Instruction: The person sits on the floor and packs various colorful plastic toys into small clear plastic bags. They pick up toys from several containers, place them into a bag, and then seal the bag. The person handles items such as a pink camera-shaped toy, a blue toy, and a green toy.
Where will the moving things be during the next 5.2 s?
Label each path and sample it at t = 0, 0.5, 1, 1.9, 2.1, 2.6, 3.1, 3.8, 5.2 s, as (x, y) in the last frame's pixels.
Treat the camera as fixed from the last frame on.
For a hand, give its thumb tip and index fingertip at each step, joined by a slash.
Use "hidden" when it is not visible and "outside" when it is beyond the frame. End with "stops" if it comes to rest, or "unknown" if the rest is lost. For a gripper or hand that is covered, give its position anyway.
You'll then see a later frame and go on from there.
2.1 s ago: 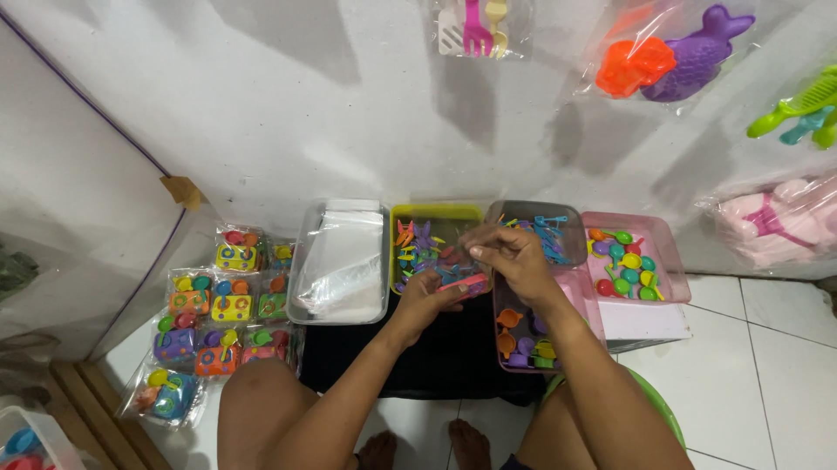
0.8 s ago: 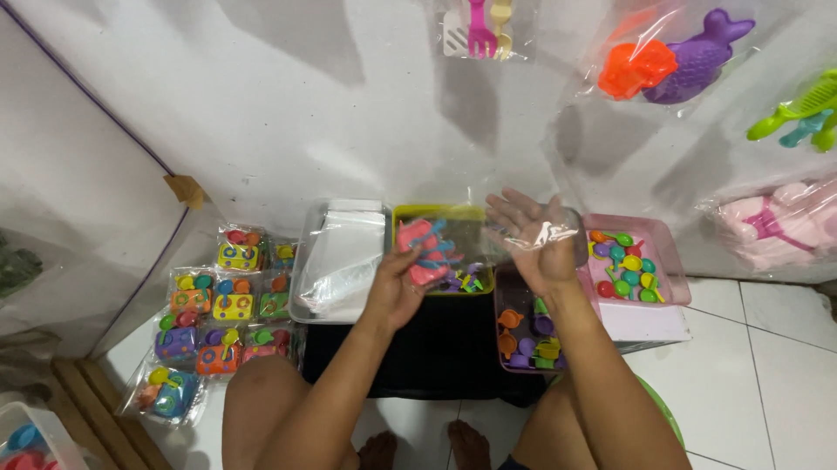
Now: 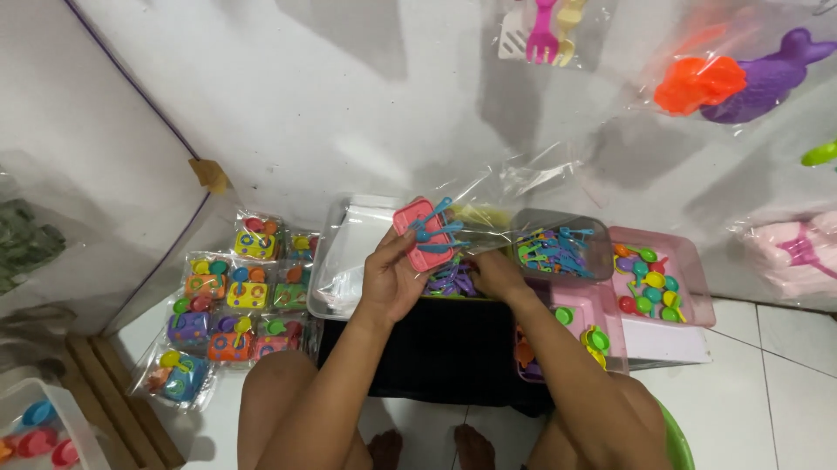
clear plastic bag: (484, 202) (473, 205) (478, 210) (495, 240) (498, 242) (494, 242) (495, 242) (494, 256) (485, 271)
pink toy with blue utensils: (424, 234) (418, 237) (418, 238) (429, 250) (433, 253) (434, 253) (432, 253) (482, 282) (476, 293)
purple toy utensils: hidden hidden hidden (602, 215) (586, 214) (573, 219) (589, 215) (528, 217) (502, 252)
left hand: (411, 232)/(423, 205) (400, 224)/(413, 211) (409, 232)/(418, 217) (432, 245)/(432, 233) (436, 251)/(433, 237) (437, 252)/(433, 238) (438, 251)/(432, 237) (462, 274)/(423, 240) (483, 273)/(478, 262)
right hand: (472, 277)/(467, 267) (456, 293)/(451, 272) (478, 251)/(471, 247) (603, 228)/(608, 217) (576, 235)/(591, 214) (566, 237)/(575, 217) (584, 220)/(598, 215) (510, 260)/(531, 216) (518, 261)/(507, 263)

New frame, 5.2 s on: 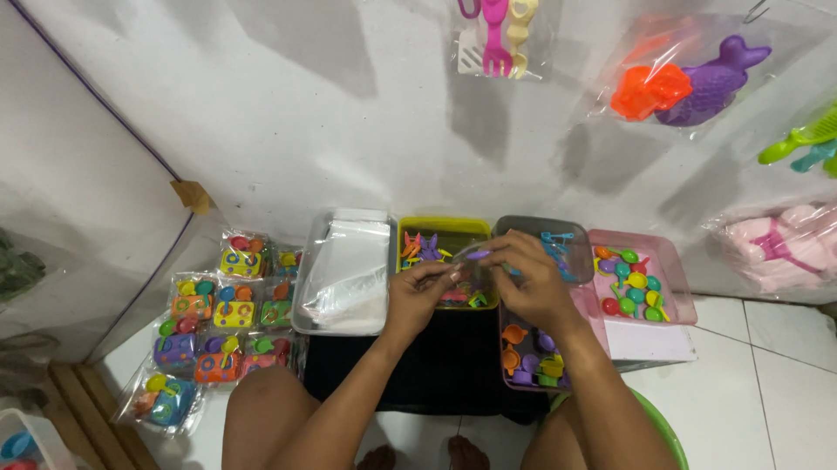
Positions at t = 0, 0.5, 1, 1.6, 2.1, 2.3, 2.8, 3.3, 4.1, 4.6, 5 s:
clear plastic bag: (463, 274) (461, 279) (467, 292) (498, 375) (504, 394) (518, 370) (516, 390) (515, 402) (500, 401) (501, 390) (503, 387)
pink toy with blue utensils: (455, 296) (451, 296) (447, 312) (457, 407) (457, 418) (459, 425) (455, 429) (456, 431) (454, 429) (456, 418) (455, 405)
purple toy utensils: (477, 255) (466, 265) (502, 258) (548, 358) (531, 388) (499, 413) (492, 414) (490, 423) (486, 420) (484, 409) (484, 404)
left hand: (462, 276)/(457, 266) (464, 275)/(458, 261) (449, 299)/(407, 280) (452, 404)/(458, 369) (459, 424)/(450, 360) (463, 427)/(460, 363) (479, 438)/(462, 373) (485, 448)/(469, 385) (484, 438)/(470, 388) (481, 435)/(460, 375) (481, 433)/(437, 360)
right hand: (493, 263)/(482, 266) (480, 273)/(477, 270) (513, 270)/(518, 265) (571, 371)/(572, 359) (587, 388)/(577, 378) (606, 417)/(654, 368) (494, 420)/(497, 402) (499, 416)/(502, 414) stops

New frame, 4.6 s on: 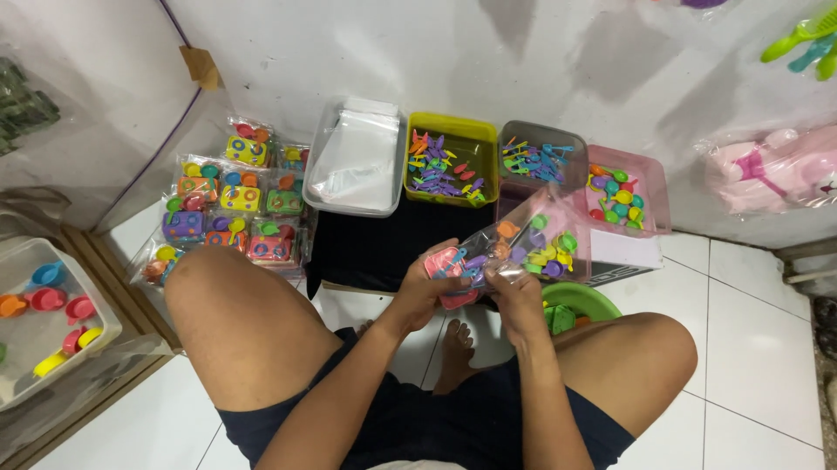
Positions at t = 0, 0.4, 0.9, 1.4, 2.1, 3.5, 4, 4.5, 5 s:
clear plastic bag: (493, 252) (494, 253) (494, 253) (491, 256) (491, 259) (507, 267) (506, 264) (501, 262) (506, 252)
pink toy with blue utensils: (450, 274) (448, 270) (450, 268) (444, 267) (443, 264) (461, 258) (463, 258) (451, 261) (456, 258)
purple toy utensils: (476, 268) (476, 267) (475, 269) (472, 272) (467, 271) (475, 270) (472, 271) (463, 268) (421, 239)
left hand: (472, 284)/(456, 243) (470, 288)/(435, 235) (468, 287)/(444, 239) (465, 280)/(444, 241) (459, 276)/(441, 239) (465, 286)/(453, 243) (460, 276)/(448, 242) (462, 272)/(451, 246) (471, 264)/(462, 245)
right hand: (482, 269)/(487, 267) (487, 269)/(491, 269) (485, 273)/(490, 273) (484, 275)/(484, 272) (482, 275)/(485, 270) (489, 277)/(502, 270) (491, 274)/(495, 273) (489, 277)/(488, 270) (504, 264)/(504, 255)

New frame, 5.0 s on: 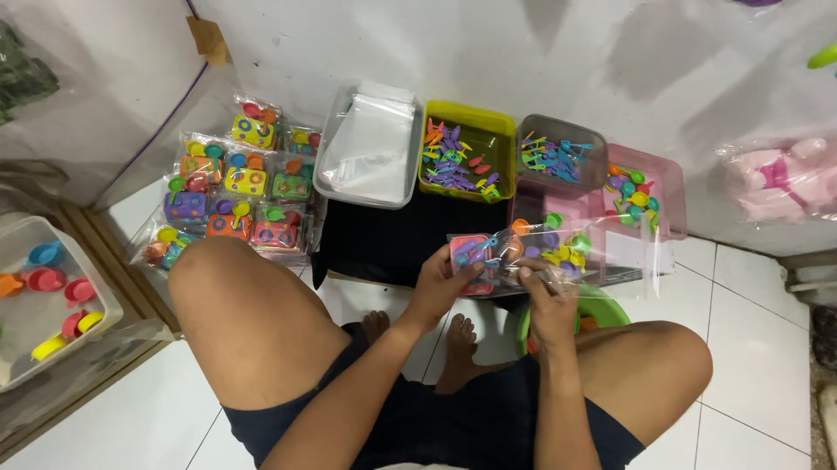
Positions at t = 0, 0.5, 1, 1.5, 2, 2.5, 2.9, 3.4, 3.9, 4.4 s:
clear plastic bag: (523, 257) (453, 194) (404, 152) (401, 156) (403, 161) (402, 159) (401, 162) (410, 163) (437, 171) (459, 189)
pink toy with blue utensils: (471, 261) (397, 212) (361, 197) (365, 194) (366, 196) (366, 196) (366, 196) (365, 195) (386, 202) (409, 220)
purple toy utensils: (435, 240) (390, 206) (347, 186) (350, 184) (351, 186) (352, 186) (353, 186) (351, 185) (373, 191) (399, 210)
left hand: (486, 269)/(477, 247) (404, 210)/(396, 196) (351, 198)/(350, 181) (351, 201)/(361, 173) (352, 203)/(363, 177) (354, 203)/(363, 176) (357, 202)/(361, 181) (355, 199)/(359, 180) (378, 202)/(384, 183) (406, 218)/(390, 196)
right hand: (521, 270)/(521, 261) (561, 209)/(561, 205) (439, 178)/(439, 166) (457, 166)/(456, 157) (449, 171)/(436, 164) (424, 169)/(429, 163) (431, 171)/(433, 164) (468, 146)/(468, 141) (555, 139)/(486, 168) (521, 157)/(527, 146)

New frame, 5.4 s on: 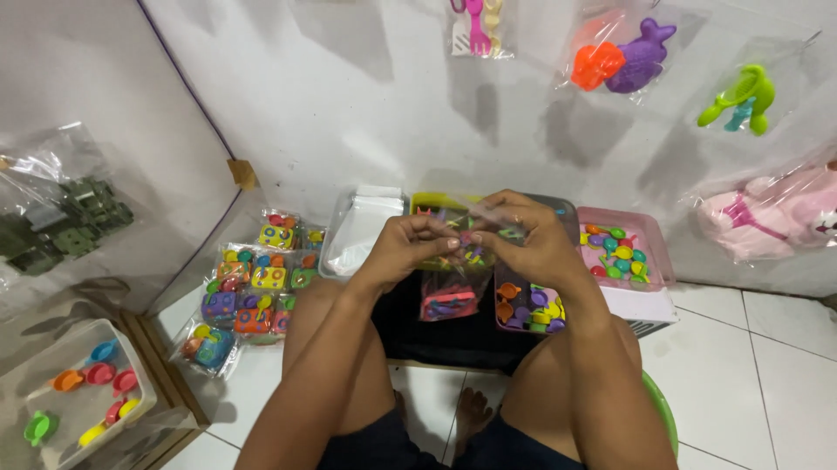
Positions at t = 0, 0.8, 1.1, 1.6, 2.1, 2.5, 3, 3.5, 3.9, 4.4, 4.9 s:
clear plastic bag: (454, 268) (448, 256) (447, 254) (441, 264) (437, 264) (435, 263) (440, 268) (462, 296) (432, 301) (425, 305) (419, 304)
pink toy with blue utensils: (449, 303) (435, 299) (435, 280) (427, 296) (425, 293) (427, 285) (423, 300) (466, 335) (435, 351) (422, 351) (424, 353)
green toy utensils: (479, 225) (490, 196) (474, 210) (466, 214) (459, 223) (455, 238) (465, 263) (473, 328) (448, 326) (437, 327) (437, 328)
left hand: (457, 245)/(456, 234) (446, 244)/(439, 238) (451, 248)/(444, 241) (444, 245)/(437, 240) (442, 245)/(436, 239) (441, 244)/(435, 237) (441, 257)/(434, 248) (450, 338)/(443, 284) (438, 349)/(435, 329) (430, 347)/(425, 332) (434, 347)/(429, 336)
right hand: (475, 239)/(473, 231) (494, 201)/(502, 189) (479, 214)/(486, 204) (473, 218)/(480, 208) (464, 221)/(467, 215) (461, 236)/(460, 228) (478, 257)/(536, 191) (476, 285)/(478, 281) (460, 321)/(461, 299) (440, 346)/(441, 334) (435, 348)/(440, 338)

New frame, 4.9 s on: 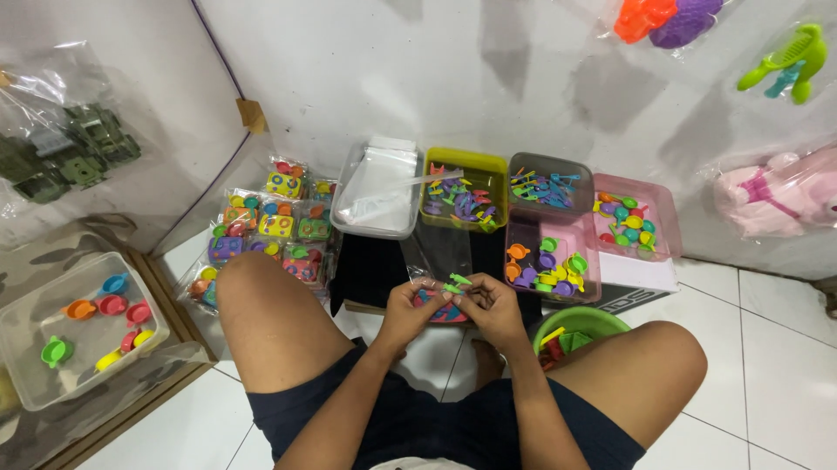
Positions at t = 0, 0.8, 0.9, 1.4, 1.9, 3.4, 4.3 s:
clear plastic bag: (439, 258) (432, 266) (431, 267) (434, 268) (433, 270) (445, 281) (451, 286)
pink toy with blue utensils: (442, 307) (443, 315) (443, 314) (443, 318) (446, 312) (450, 319) (450, 323)
green toy utensils: (456, 283) (455, 285) (453, 283) (453, 284) (448, 275) (458, 297) (459, 300)
left hand: (455, 300)/(449, 290) (457, 295)/(455, 291) (453, 291)/(452, 291) (454, 292)/(449, 294) (442, 283)/(442, 288) (451, 314)/(454, 296) (460, 327)/(453, 288)
right hand: (453, 303)/(457, 293) (453, 302)/(457, 295) (452, 301)/(456, 292) (453, 302)/(454, 297) (460, 294)/(458, 288) (470, 288)/(467, 285) (469, 291)/(469, 286)

